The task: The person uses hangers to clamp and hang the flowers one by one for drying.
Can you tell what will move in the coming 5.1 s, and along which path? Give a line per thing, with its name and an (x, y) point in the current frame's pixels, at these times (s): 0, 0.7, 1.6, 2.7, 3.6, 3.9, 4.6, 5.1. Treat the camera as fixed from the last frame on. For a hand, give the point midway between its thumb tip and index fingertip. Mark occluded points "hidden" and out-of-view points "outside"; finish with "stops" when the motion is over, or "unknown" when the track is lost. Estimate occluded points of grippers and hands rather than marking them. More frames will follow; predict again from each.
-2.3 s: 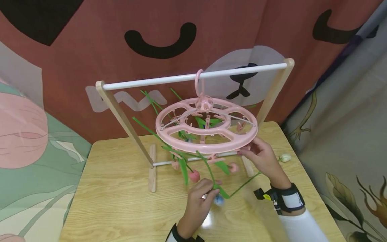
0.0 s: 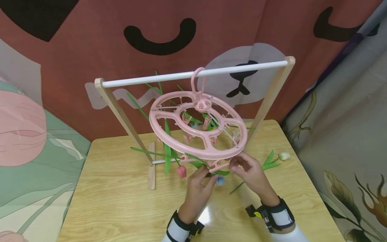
blue artificial tulip: (210, 169) (226, 158) stops
white artificial tulip: (265, 167) (265, 167) (265, 167) (265, 167) (280, 175) (272, 177) (268, 190) (248, 187)
left hand: (220, 173) (215, 172) (189, 184) (208, 190) (218, 190) (221, 190) (221, 189) (213, 188)
right hand: (231, 162) (245, 173) (255, 177) (248, 181) (250, 180) (244, 182) (228, 186) (237, 186)

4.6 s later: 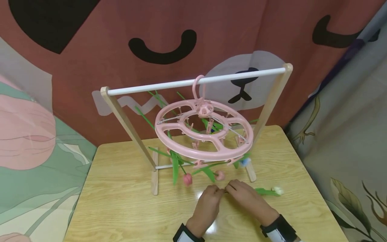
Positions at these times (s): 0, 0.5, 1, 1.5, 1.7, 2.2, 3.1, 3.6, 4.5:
white artificial tulip: (257, 191) (238, 190) (237, 190) (236, 187) (231, 187) (216, 186) (226, 196) (236, 196) (229, 186)
left hand: (223, 194) (215, 193) (207, 190) (204, 189) (218, 190) (227, 188) (229, 192) (240, 196) (235, 187)
right hand: (230, 192) (239, 191) (253, 192) (248, 191) (241, 192) (229, 192) (245, 137) (240, 143) (236, 147)

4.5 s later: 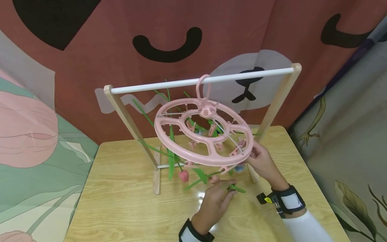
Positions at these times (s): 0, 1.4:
left hand: (239, 188) (232, 181)
right hand: (241, 148) (234, 173)

